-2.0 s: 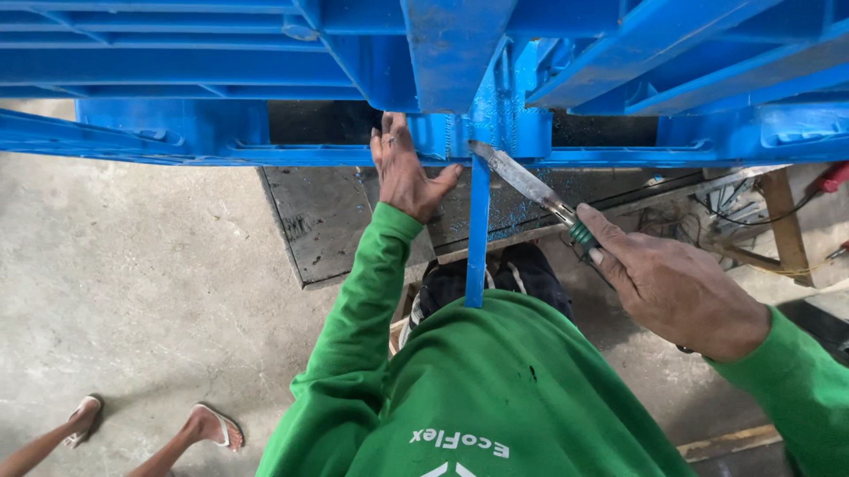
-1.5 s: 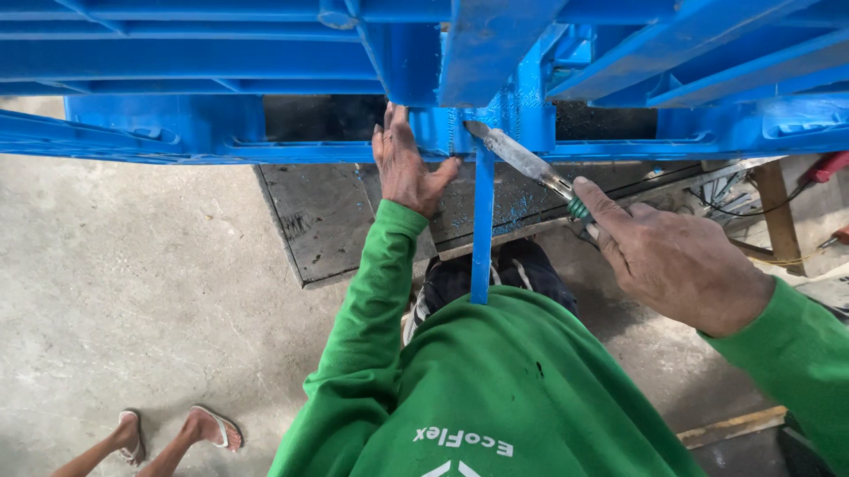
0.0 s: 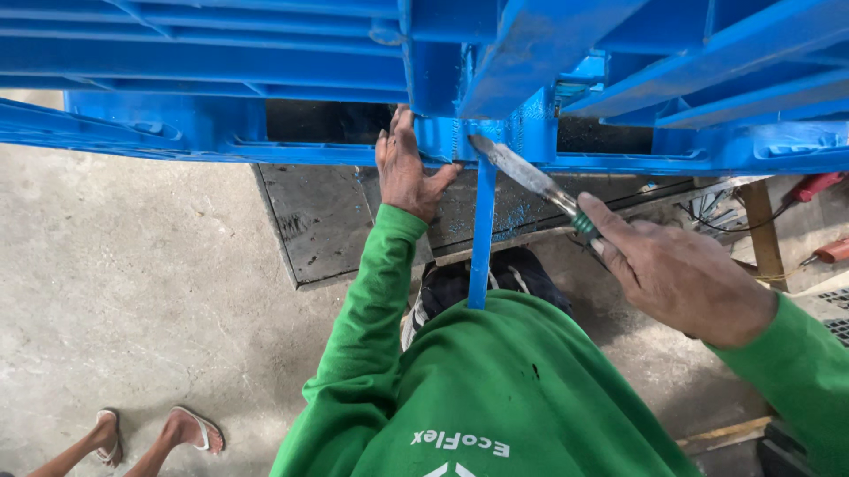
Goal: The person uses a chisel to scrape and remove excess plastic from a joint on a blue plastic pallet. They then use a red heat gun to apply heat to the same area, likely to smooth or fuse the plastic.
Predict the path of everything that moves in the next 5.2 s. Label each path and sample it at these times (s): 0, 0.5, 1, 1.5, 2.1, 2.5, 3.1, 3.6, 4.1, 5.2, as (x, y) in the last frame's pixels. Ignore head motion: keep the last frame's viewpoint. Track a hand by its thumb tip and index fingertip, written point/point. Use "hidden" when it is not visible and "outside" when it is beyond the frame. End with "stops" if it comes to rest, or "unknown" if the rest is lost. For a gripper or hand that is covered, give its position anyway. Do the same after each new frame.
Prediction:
metal-tipped tool with green and black handle: (561, 200) (558, 193) (564, 202) (563, 213) (558, 185) (570, 159) (585, 137) (584, 127) stops
thin blue plastic strip: (483, 232) (483, 232) (483, 232) (483, 232) (483, 232) (475, 230) (481, 177) (486, 172) (485, 171) (486, 183)
left hand: (463, 166)/(412, 105) (463, 162)/(413, 107) (462, 164)/(416, 110) (461, 166)/(413, 102) (460, 207)/(442, 191) (479, 184)/(487, 189) (481, 170)/(485, 177) stops
right hand: (595, 256)/(587, 192) (590, 248)/(582, 183) (599, 257)/(589, 192) (599, 261)/(588, 202) (599, 223)/(579, 168) (627, 192)/(603, 149) (641, 158)/(606, 118) (638, 150)/(613, 108) (632, 151)/(605, 107) (632, 153)/(607, 114)

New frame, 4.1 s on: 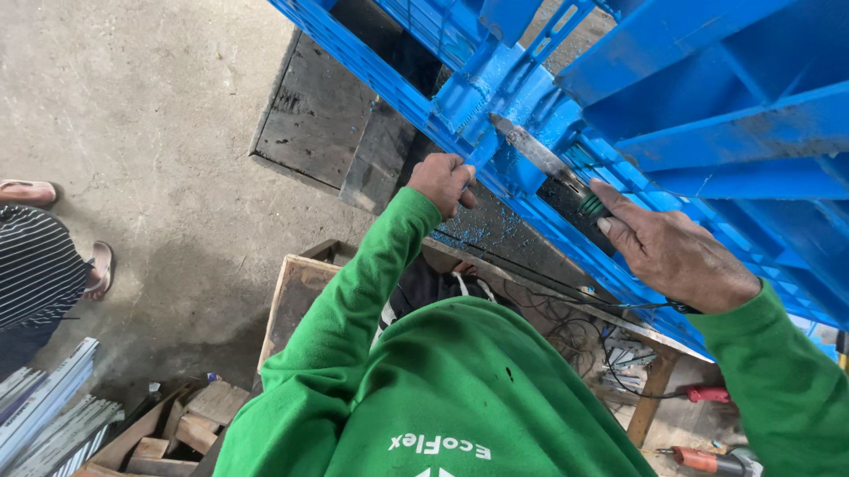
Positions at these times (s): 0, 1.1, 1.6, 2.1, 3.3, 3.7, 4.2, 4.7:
metal-tipped tool with green and black handle: (570, 182) (568, 184) (581, 201) (580, 202) (576, 215) (576, 206) (567, 208) (569, 192)
thin blue plastic strip: (472, 170) (466, 179) (463, 187) stops
right hand: (597, 225)/(599, 178) (595, 226)/(597, 184) (606, 245)/(612, 203) (604, 242)/(610, 201) (604, 261)/(603, 213) (602, 254)/(605, 204) (592, 252)/(588, 199) (593, 237)/(594, 188)

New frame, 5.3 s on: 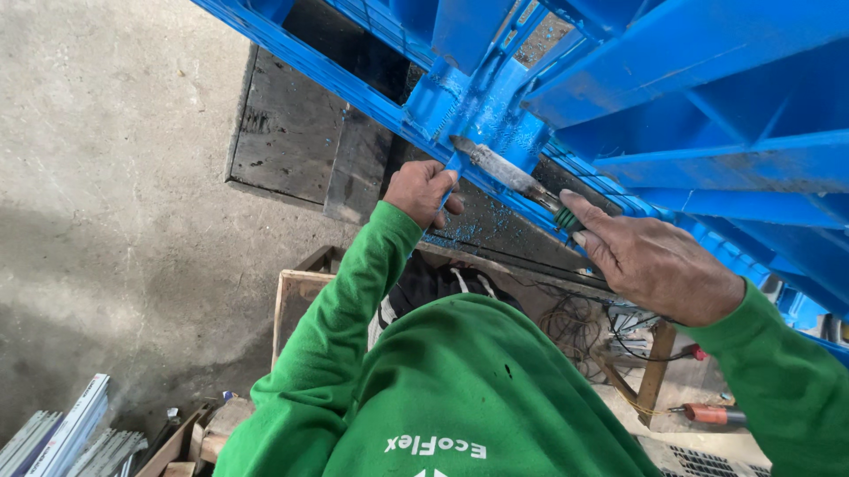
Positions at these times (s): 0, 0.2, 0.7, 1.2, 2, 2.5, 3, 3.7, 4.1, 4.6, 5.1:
metal-tipped tool with green and black handle: (545, 199) (548, 188) (546, 206) (525, 221) (503, 281) (495, 279) (499, 260) (504, 255) (496, 264) (496, 274) (500, 261)
thin blue plastic strip: (444, 197) (447, 197) (444, 201) (430, 212) (436, 234) stops
left hand: (453, 171)/(457, 188) (454, 172)/(456, 191) (454, 174)/(456, 191) (446, 175)/(448, 193) (462, 187)/(455, 197) stops
right hand: (575, 241)/(563, 187) (575, 238)/(570, 177) (577, 251)/(569, 197) (548, 275)/(553, 226) (505, 339)/(528, 289) (485, 333)/(516, 286) (488, 315)/(522, 264) (487, 313)/(525, 262) (486, 316)/(520, 269) (488, 322)/(519, 277) (489, 316)/(523, 268)

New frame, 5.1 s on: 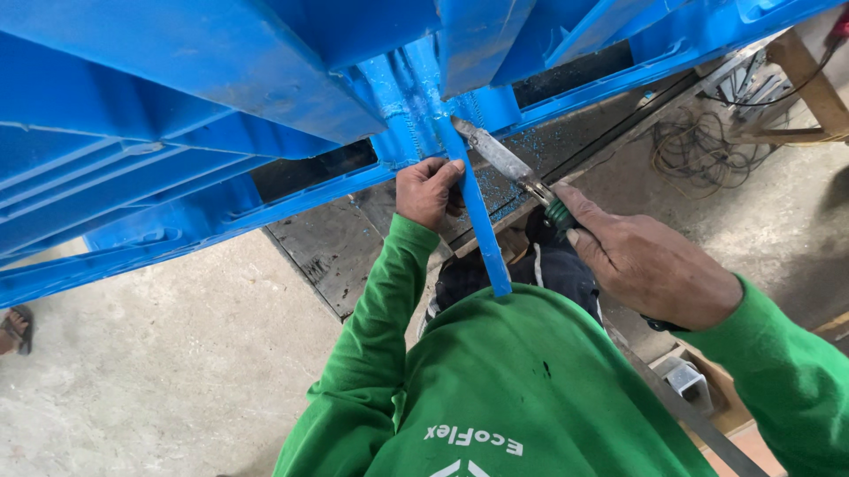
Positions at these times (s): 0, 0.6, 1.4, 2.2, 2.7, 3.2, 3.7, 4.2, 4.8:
metal-tipped tool with green and black handle: (537, 188) (537, 166) (523, 190) (539, 200) (537, 194) (541, 189) (544, 203) (531, 188) (539, 178)
right hand: (568, 238)/(563, 174) (563, 217)/(563, 156) (553, 243)/(549, 178) (570, 254)/(566, 190) (569, 253)/(564, 186) (567, 237)/(570, 175) (576, 250)/(572, 191) (566, 238)/(556, 174) (569, 227)/(563, 163)

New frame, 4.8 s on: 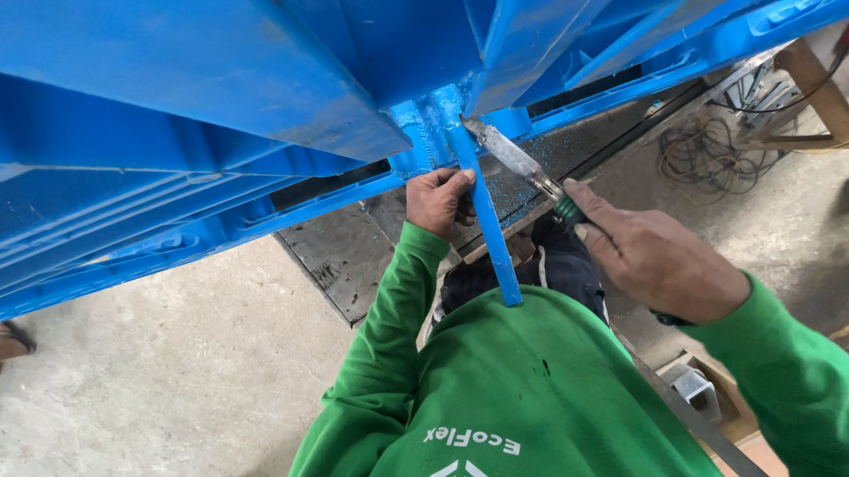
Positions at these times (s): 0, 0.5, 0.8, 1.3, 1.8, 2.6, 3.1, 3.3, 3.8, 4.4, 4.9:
metal-tipped tool with green and black handle: (548, 187) (558, 209) (559, 211) (558, 212) (555, 204) (559, 186) (592, 186) (597, 189) (592, 198) (579, 217) (576, 214)
left hand: (469, 172)/(473, 182) (470, 171)/(474, 180) (470, 171)/(474, 183) (471, 173)/(475, 183) (470, 172)/(474, 184) (473, 172)/(476, 186) (482, 187)/(490, 195) (484, 184)/(490, 192) (491, 184)/(493, 198) stops
right hand: (578, 236)/(571, 172) (592, 255)/(586, 200) (589, 253)/(582, 198) (587, 254)/(585, 202) (586, 260)/(581, 196) (595, 235)/(581, 173) (638, 228)/(612, 166) (642, 234)/(611, 170) (637, 245)/(614, 183) (622, 263)/(608, 205) (615, 264)/(605, 203)

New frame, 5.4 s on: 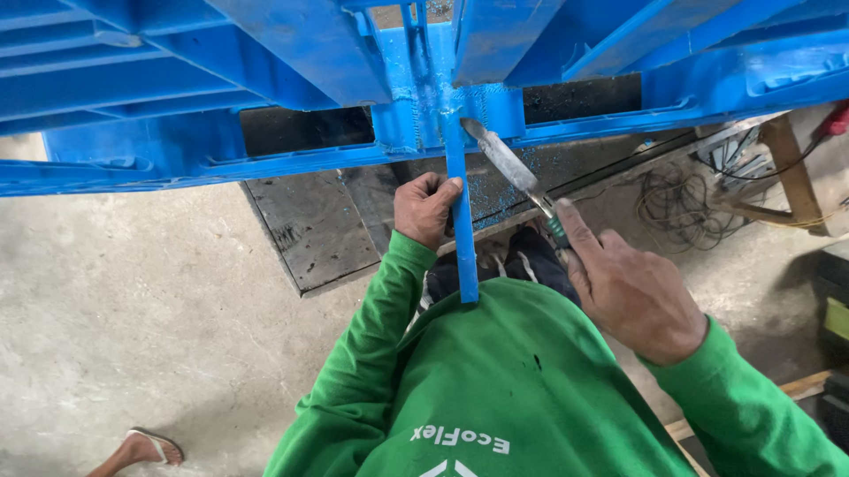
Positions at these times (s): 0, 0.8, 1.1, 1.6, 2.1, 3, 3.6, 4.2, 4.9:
metal-tipped tool with green and black handle: (541, 201) (555, 206) (557, 191) (553, 190) (553, 191) (560, 201) (561, 224) (558, 233) (563, 226)
thin blue plastic strip: (462, 219) (450, 218) (460, 216) (462, 191) (463, 189) (468, 221) (480, 224) stops
left hand: (458, 180)/(454, 199) (443, 170)/(455, 177) (447, 168)/(459, 177) (451, 167)/(464, 177) (452, 167)/(466, 177) (466, 168)/(474, 176) (479, 174)/(483, 177) (476, 174)/(479, 182) (474, 175)/(477, 186)
right hand: (575, 267)/(571, 200) (588, 261)/(588, 212) (598, 240)/(584, 187) (598, 234)/(577, 176) (597, 240)/(579, 179) (607, 264)/(585, 186) (595, 292)/(589, 216) (582, 300)/(589, 227) (591, 302)/(588, 216)

